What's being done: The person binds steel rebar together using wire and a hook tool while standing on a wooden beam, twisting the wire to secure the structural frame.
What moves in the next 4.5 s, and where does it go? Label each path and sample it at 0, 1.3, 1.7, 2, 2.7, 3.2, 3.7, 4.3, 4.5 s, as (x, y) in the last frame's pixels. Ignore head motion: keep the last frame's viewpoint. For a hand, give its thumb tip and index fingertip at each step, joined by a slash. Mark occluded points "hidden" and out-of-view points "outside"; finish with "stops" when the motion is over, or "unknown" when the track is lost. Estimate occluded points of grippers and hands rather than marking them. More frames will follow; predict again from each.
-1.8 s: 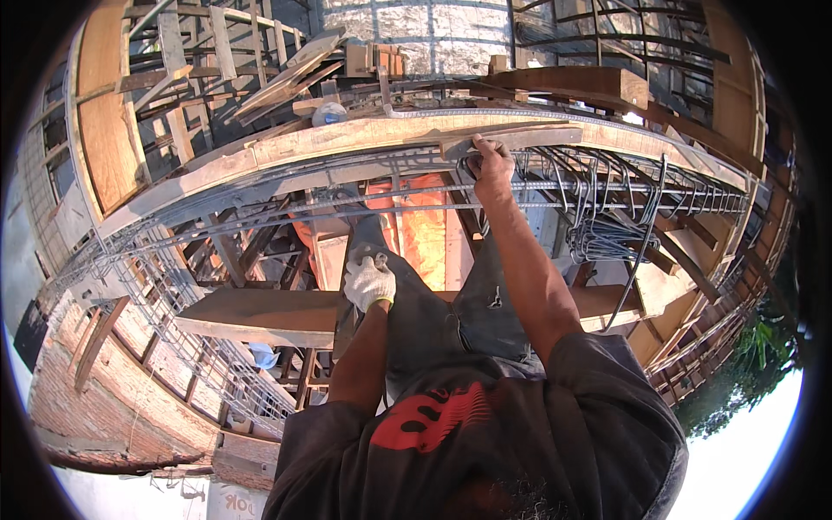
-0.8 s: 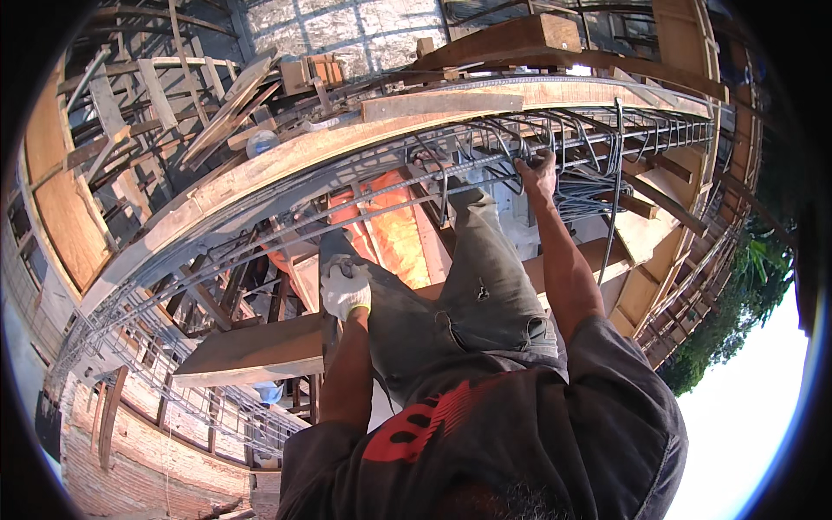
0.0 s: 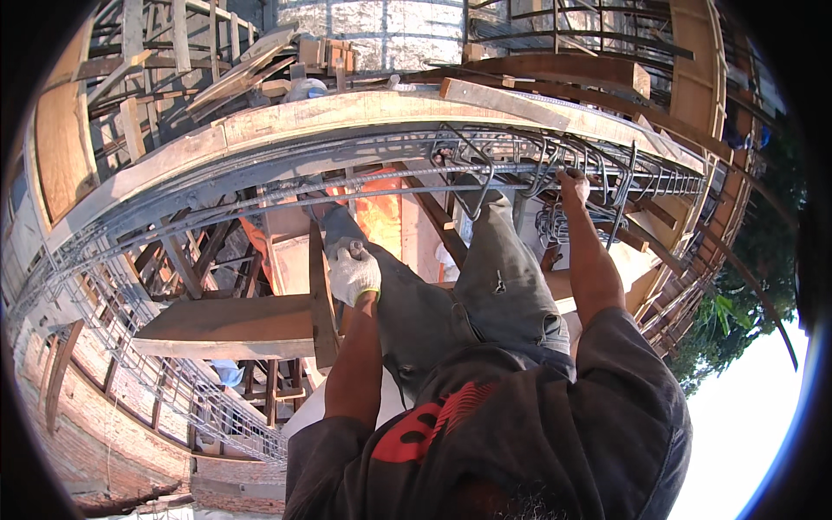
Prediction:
metal rebar hook tool: (354, 250) (354, 248) (349, 248) (352, 247) (350, 246) (348, 244) (345, 239) stops
rectangular steel stirrup: (455, 162) (455, 162) (455, 162) (455, 162) (358, 173) (267, 209) (285, 191) (280, 202) (271, 200)
rectangular steel stirrup: (478, 175) (478, 175) (478, 175) (507, 173) (371, 170) (272, 211) (295, 185) (356, 180) (356, 180)
rectangular steel stirrup: (553, 166) (508, 164) (534, 176) (503, 177) (364, 176) (275, 211) (298, 188) (361, 188) (361, 188)
left hand: (360, 247)/(348, 249) (359, 248)/(345, 248) (355, 247)/(345, 253) (356, 245)/(347, 250) (353, 244)/(348, 251) (347, 245)/(343, 249) stops
right hand: (557, 167)/(561, 171) (490, 186)/(509, 182) (530, 173)/(531, 183) (498, 186)/(503, 186) (339, 202)/(351, 190) (307, 199)/(289, 184) (309, 170)/(300, 165) (294, 189)/(282, 193) (286, 180)/(278, 183)

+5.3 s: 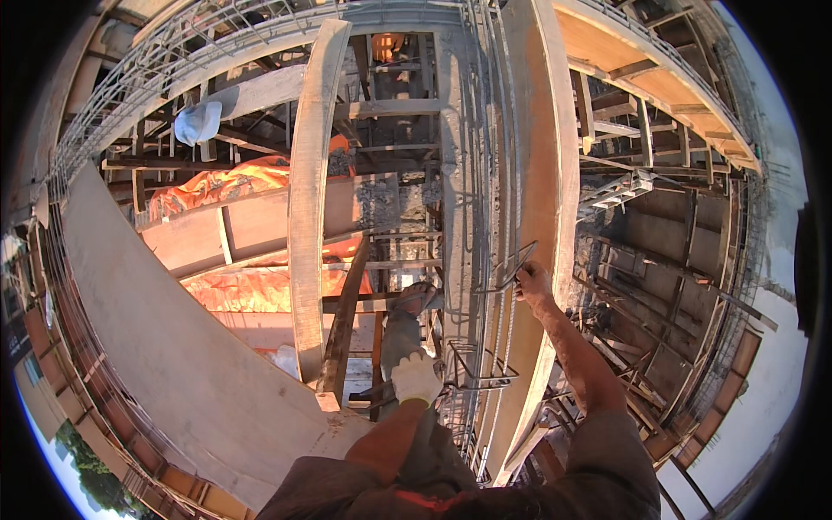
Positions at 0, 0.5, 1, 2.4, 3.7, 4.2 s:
rectangular steel stirrup: (507, 270) (508, 242) (500, 78) hidden (508, 57) (508, 57)
rectangular steel stirrup: (481, 373) (481, 373) (481, 373) (502, 324) (516, 78) (516, 78)
rectangular steel stirrup: (481, 383) (481, 383) (481, 383) (501, 328) (516, 85) (516, 85)
right hand: (516, 271)/(518, 273) (511, 238)/(512, 243) (507, 60)/(513, 61) (514, 343)/(523, 331) (544, 85)/(552, 71) (516, 206)/(510, 223)

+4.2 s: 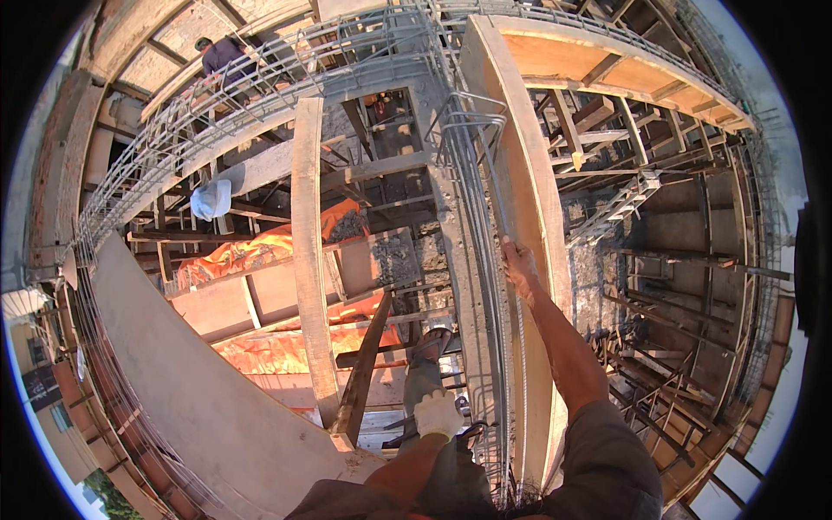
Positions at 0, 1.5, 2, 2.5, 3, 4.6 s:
metal rebar hook tool: (462, 404) (446, 150) (429, 154) (441, 156) (425, 256) (461, 414)
rectangular steel stirrup: (468, 101) (468, 101) (468, 101) (468, 101) (468, 101) (446, 101)
left hand: (457, 406)/(449, 401) (459, 145)/(456, 152) (441, 154)/(440, 159) (456, 155)/(453, 161) (439, 252)/(433, 264) (452, 421)/(447, 411)
right hand: (502, 241)/(500, 258) (531, 220)/(555, 212) (529, 226)/(552, 218) (533, 226)/(556, 215) (529, 220)/(552, 213) (464, 85)/(466, 71)

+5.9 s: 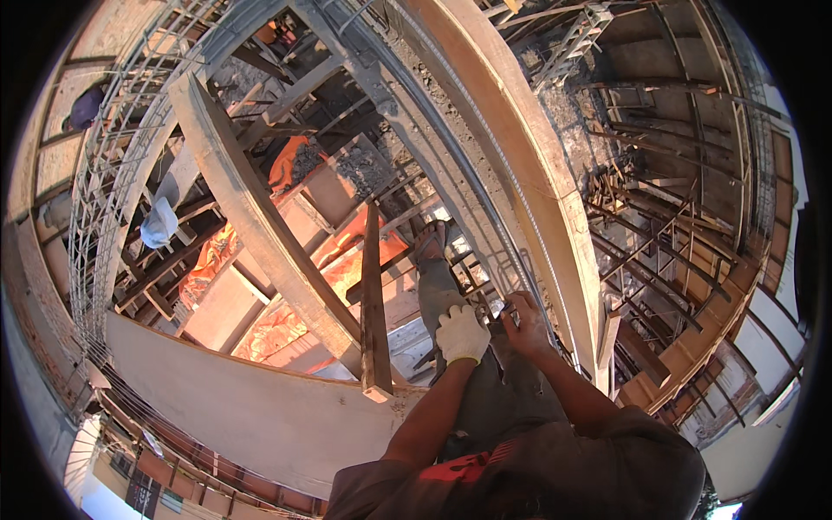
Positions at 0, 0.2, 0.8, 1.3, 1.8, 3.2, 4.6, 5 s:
metal rebar hook tool: (482, 316) (480, 319) (464, 318) (462, 317) (472, 320) (473, 319) (478, 315) (482, 307)
small bunch of steel stirrups: hidden hidden (570, 394) (571, 384) (557, 370) (547, 336) (515, 231) (473, 141)
right hand: (505, 314)/(508, 296) (534, 358)/(537, 351) (557, 399)/(560, 399) (559, 383)/(568, 389) (554, 365)/(552, 368) (546, 339)/(542, 344) (510, 222)/(508, 224) (466, 143)/(461, 140)

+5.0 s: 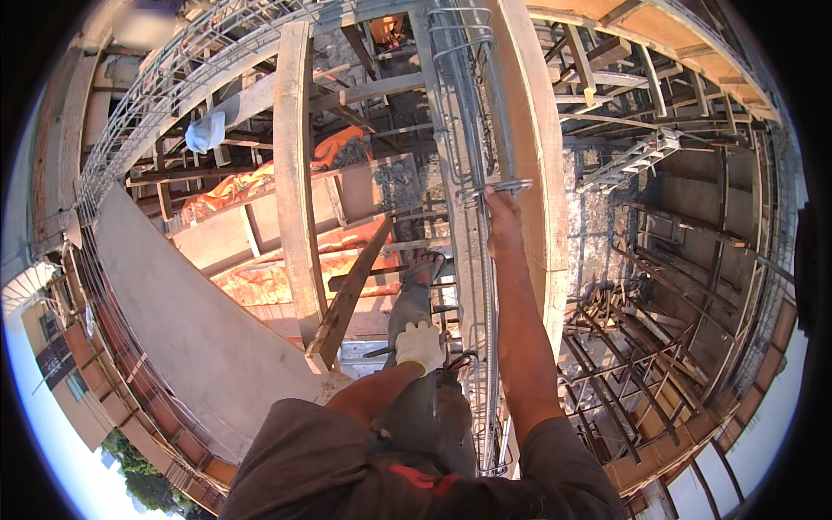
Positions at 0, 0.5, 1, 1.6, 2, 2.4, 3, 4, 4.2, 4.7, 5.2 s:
metal rebar hook tool: (443, 339) (436, 326) (380, 172) outside outside outside outside outside outside outside outside
rectangular steel stirrup: (458, 10) (458, 10) (458, 10) (458, 10) (458, 10) (461, 11) outside outside stops
small bunch of steel stirrups: (497, 190) (497, 156) stops
left hand: (443, 342)/(432, 334) (438, 327)/(425, 324) (395, 172)/(387, 189) outside outside outside outside outside outside outside outside
right hand: (490, 190)/(488, 188) (522, 70)/(558, 69) (517, 80)/(549, 82) (514, 102)/(547, 97) (518, 73)/(535, 75) (463, 38)/(456, 44) outside outside outside outside (453, 56)/(446, 65)

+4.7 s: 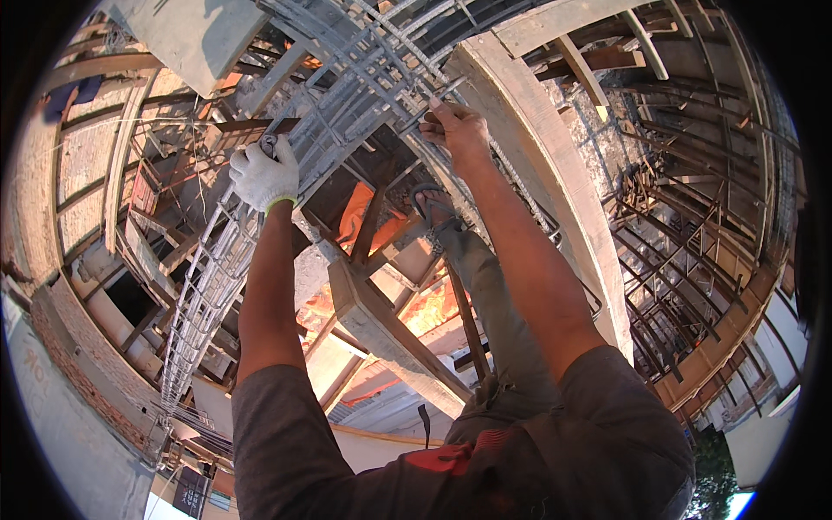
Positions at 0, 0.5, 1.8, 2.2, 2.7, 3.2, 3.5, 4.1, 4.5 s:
metal rebar hook tool: (269, 143) (260, 149) (261, 148) (259, 148) (256, 148) stops
rectangular steel stirrup: hidden (533, 244) (479, 166) stops
rectangular steel stirrup: (543, 257) (543, 257) (543, 257) (543, 257) (530, 241) (524, 225) (524, 218) (512, 214) (512, 214)
left hand: (280, 141)/(253, 151) (273, 142)/(245, 154) (274, 143)/(249, 158) (274, 142)/(247, 158) (271, 141)/(242, 154) stops
right hand: (433, 107)/(433, 116) (517, 241)/(515, 255) (464, 162)/(463, 178) (476, 189)/(479, 193) (517, 244)/(513, 261) (510, 222)/(504, 240) (512, 217)/(504, 233) (537, 253)/(534, 256) (568, 317)/(573, 319)

